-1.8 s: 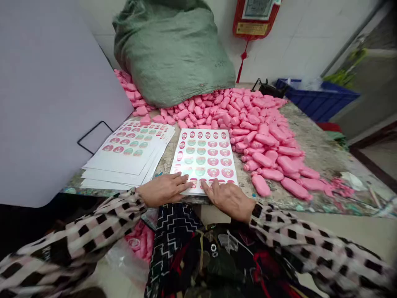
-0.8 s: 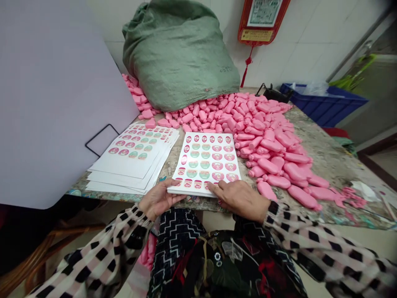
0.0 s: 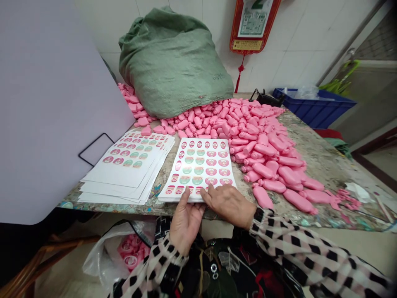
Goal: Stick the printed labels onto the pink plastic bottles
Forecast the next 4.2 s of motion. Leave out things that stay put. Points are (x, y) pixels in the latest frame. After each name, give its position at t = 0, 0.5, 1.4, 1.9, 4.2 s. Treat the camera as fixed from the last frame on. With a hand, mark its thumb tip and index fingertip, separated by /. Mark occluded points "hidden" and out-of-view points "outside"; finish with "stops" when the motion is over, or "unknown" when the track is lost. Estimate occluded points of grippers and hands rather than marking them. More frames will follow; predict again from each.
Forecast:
stack of printed label sheets: (200, 168) (194, 178) (181, 183) (178, 184) (181, 207)
left hand: (194, 192)/(191, 183) (184, 202)/(175, 189) (155, 209)/(156, 199) (153, 214)/(153, 203) (147, 219)/(153, 206)
right hand: (211, 198)/(202, 192) (214, 214)/(211, 199) (221, 170)/(221, 174) (217, 168)/(217, 173) (216, 171)/(218, 176)

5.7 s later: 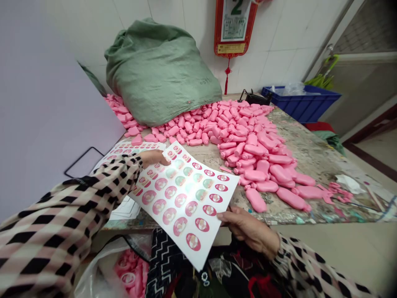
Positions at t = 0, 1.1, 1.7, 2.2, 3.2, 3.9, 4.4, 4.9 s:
stack of printed label sheets: (184, 197) (182, 182) stops
left hand: (173, 166)/(174, 161) (187, 152)/(192, 148) (193, 152)/(196, 150) (195, 153)/(195, 143) (155, 184)/(154, 175) (150, 183)/(155, 176) (156, 187)/(156, 175) (203, 222)/(211, 206)
right hand: (220, 215)/(220, 217) (188, 251)/(179, 225) (182, 254)/(174, 221) (182, 246)/(174, 227) unknown

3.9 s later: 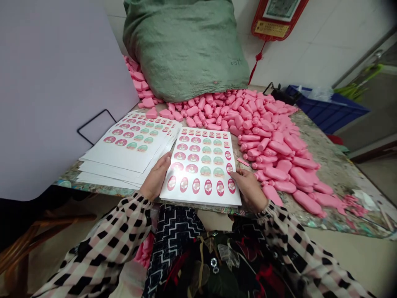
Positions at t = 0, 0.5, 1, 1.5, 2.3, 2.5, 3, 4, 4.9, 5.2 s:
stack of printed label sheets: (202, 164) (202, 163) (204, 163) (204, 163) (206, 162) (207, 162) (208, 162) stops
left hand: (171, 158)/(173, 153) (177, 165)/(176, 152) (222, 208)/(232, 193) (215, 204)/(233, 196) (224, 200)/(227, 193) (226, 193)/(221, 191) (226, 183)/(218, 190) (225, 178)/(217, 185) stops
right hand: (231, 174)/(229, 173) (242, 171)/(240, 174) (272, 191)/(274, 188) (250, 187)/(248, 187) (248, 205)/(237, 197) (245, 198)/(237, 196) (247, 207)/(242, 197) (244, 201)/(237, 198) (244, 207)/(236, 202) (245, 194)/(239, 191)

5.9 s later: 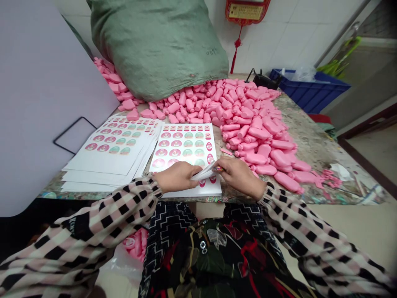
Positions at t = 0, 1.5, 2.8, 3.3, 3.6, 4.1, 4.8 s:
left hand: (198, 185)/(200, 180) (203, 179)/(202, 178) (159, 162)/(156, 155) (159, 166)/(158, 157) (159, 166)/(157, 158) (159, 167)/(157, 158) (171, 178)/(171, 159)
right hand: (219, 169)/(214, 170) (222, 179)/(217, 178) (215, 183)/(215, 169) (217, 177)/(222, 175) (221, 179)/(224, 177) (215, 181)/(217, 178) (243, 178)/(241, 172)

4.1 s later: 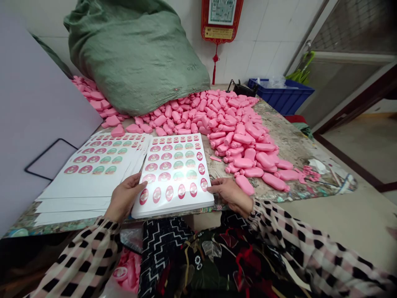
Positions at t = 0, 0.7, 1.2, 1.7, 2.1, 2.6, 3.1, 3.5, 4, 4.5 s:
pink plastic bottle: (244, 185) (244, 185) (243, 183) (239, 178) (198, 179) (192, 159) (194, 161) (195, 163) hidden hidden
small thin metal blade: hidden hidden hidden hidden (207, 174) (207, 156) (204, 155) stops
left hand: (149, 183)/(147, 174) (161, 194)/(159, 174) unknown
right hand: (207, 190)/(209, 187) (233, 184)/(231, 178) (241, 187)/(245, 182) (239, 183)/(242, 179) (201, 191)/(202, 185) (209, 155)/(208, 157) (207, 154)/(207, 156) (207, 153)/(207, 156) (206, 156)/(207, 158) (207, 152)/(207, 155)

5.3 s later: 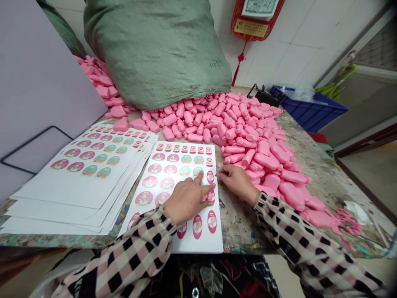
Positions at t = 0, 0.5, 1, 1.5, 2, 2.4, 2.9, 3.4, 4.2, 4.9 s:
oval pink label: (210, 176) (210, 176) (210, 176) (210, 176) (210, 176) (210, 176) (210, 176) (212, 179) (212, 179) (221, 175)
right hand: (219, 174)/(218, 176) (218, 172)/(217, 174) (218, 172)/(217, 175) (218, 174)/(218, 176) (217, 170)/(216, 173) (219, 173)/(219, 176) (217, 175)/(220, 178) (216, 174)/(220, 178) (217, 175)/(220, 177) (229, 171)/(232, 174)

